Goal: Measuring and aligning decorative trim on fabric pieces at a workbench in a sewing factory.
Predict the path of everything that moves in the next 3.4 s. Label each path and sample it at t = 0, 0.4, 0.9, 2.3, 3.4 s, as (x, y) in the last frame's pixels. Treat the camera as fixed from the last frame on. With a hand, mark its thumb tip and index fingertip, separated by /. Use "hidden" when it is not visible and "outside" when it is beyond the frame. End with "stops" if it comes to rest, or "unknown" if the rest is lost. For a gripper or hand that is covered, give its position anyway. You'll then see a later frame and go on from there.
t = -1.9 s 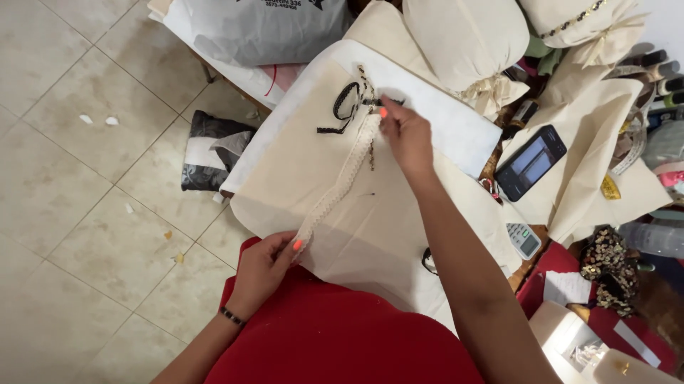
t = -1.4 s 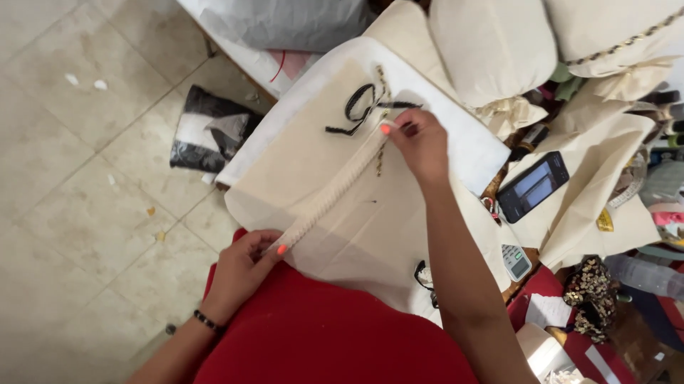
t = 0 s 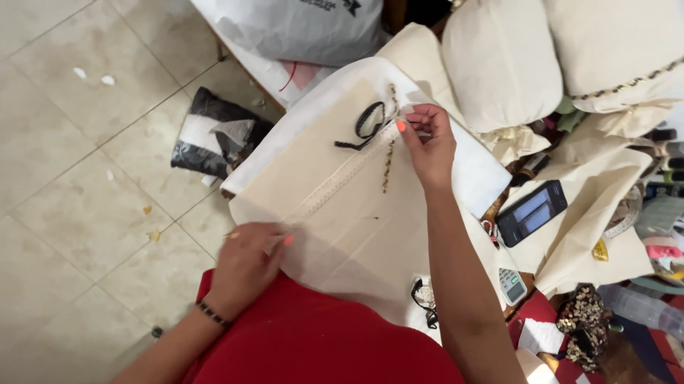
cream lace trim strip: (340, 178) (359, 157) (382, 133) (382, 133) (334, 175)
gold and black braided trim: (391, 142) (397, 141) (555, 132) (424, 230) (416, 246)
black lace trim strip: (368, 124) (376, 120) (402, 85) stops
left hand: (284, 242)/(282, 236) (395, 198)/(400, 156) (395, 200)/(405, 163) (395, 189)/(404, 160) (286, 220)/(284, 207)
right hand: (400, 122)/(416, 110) (390, 111)/(392, 101) (569, 140)/(568, 137) (455, 241)/(454, 231) (427, 162)/(427, 154)

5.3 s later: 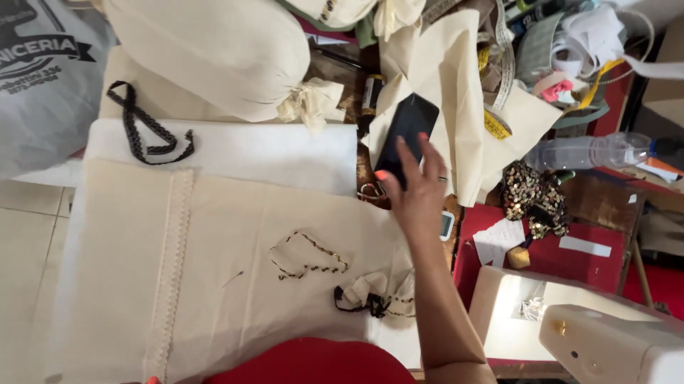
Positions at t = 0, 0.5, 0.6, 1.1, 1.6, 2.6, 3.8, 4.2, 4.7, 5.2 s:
gold and black braided trim: (312, 261) (312, 261) (312, 261) (312, 261) (312, 261) (262, 380) (242, 320) (189, 279) (196, 259) (192, 259)
right hand: (379, 172)/(398, 142) (402, 174)/(419, 152) (404, 184)/(417, 162) (289, 226)/(285, 210) (267, 245)/(266, 242) (303, 379)/(294, 375) (299, 259)/(293, 256) (181, 203)/(187, 199) (158, 190)/(161, 185) (154, 188)/(155, 185)

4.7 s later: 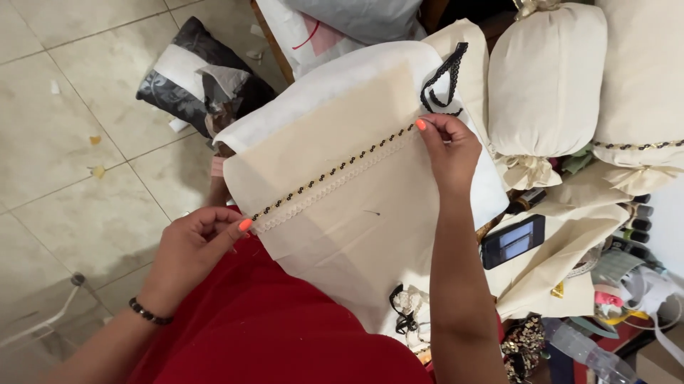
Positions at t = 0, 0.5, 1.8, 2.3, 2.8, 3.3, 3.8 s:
gold and black braided trim: (336, 171) (334, 168) (332, 165) (371, 152) (330, 167) stops
right hand: (419, 120)/(422, 119) (421, 117)/(423, 116) (419, 120)/(431, 104) (416, 120)/(424, 108) (405, 122)/(420, 109) (423, 118)/(435, 107) (425, 117)/(436, 106)

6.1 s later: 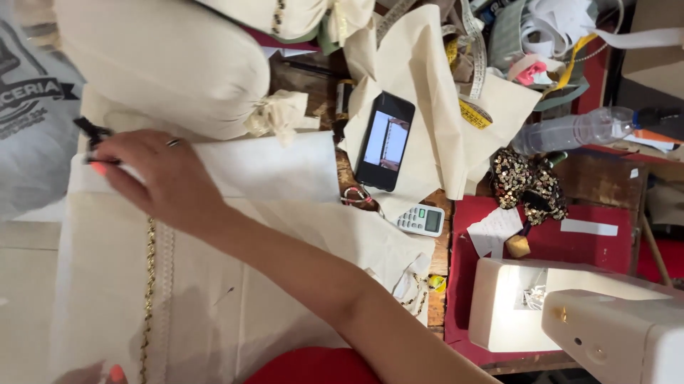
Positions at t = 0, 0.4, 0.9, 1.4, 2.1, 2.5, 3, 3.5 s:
black lace trim strip: (94, 139) (127, 228) (178, 369) outside (103, 355) (109, 336) (114, 325) (117, 326)
right hand: (103, 166)/(100, 154) (79, 357)/(67, 350) outside (183, 353)/(173, 342) (109, 242)/(99, 229) (117, 224)/(101, 220) (117, 214)/(101, 209) (121, 211)/(101, 198)

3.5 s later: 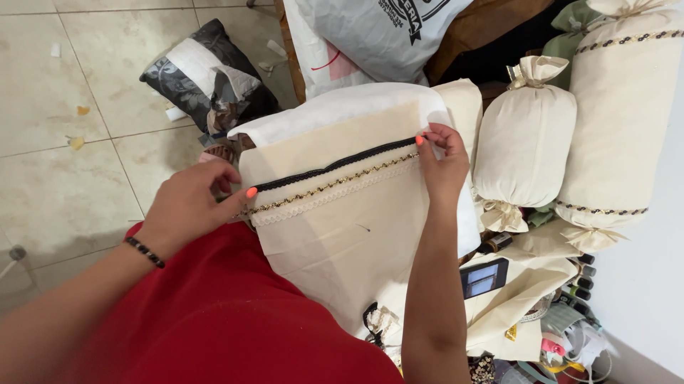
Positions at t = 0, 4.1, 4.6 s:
gold and black braided trim: (330, 187) (372, 175) (344, 177)
right hand: (420, 140)/(431, 128) (438, 151)/(436, 156) (428, 151)/(433, 154)

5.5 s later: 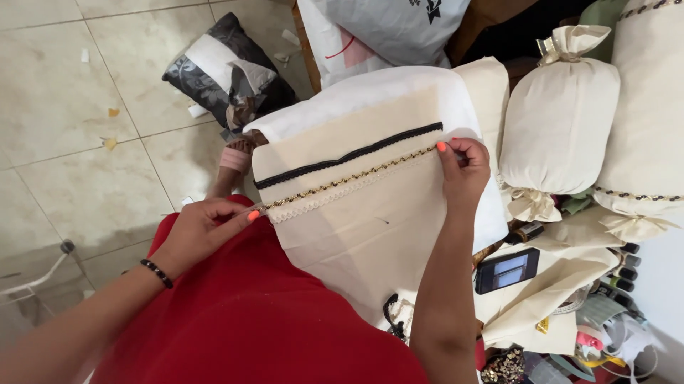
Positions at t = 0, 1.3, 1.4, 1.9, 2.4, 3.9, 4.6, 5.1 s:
left hand: (252, 216)/(256, 214) (254, 208)/(257, 208) (254, 208)/(257, 208) (238, 190)/(235, 170) (249, 184)/(248, 185) (311, 256)/(316, 201) (305, 249)/(313, 202) (304, 242)/(313, 207)
right hand: (441, 144)/(450, 148) (440, 134)/(450, 137) (441, 133)/(450, 138) (452, 128)/(457, 129) (447, 121)/(453, 122) (377, 195)/(392, 156) (405, 168)/(427, 139) (430, 169)/(446, 148)

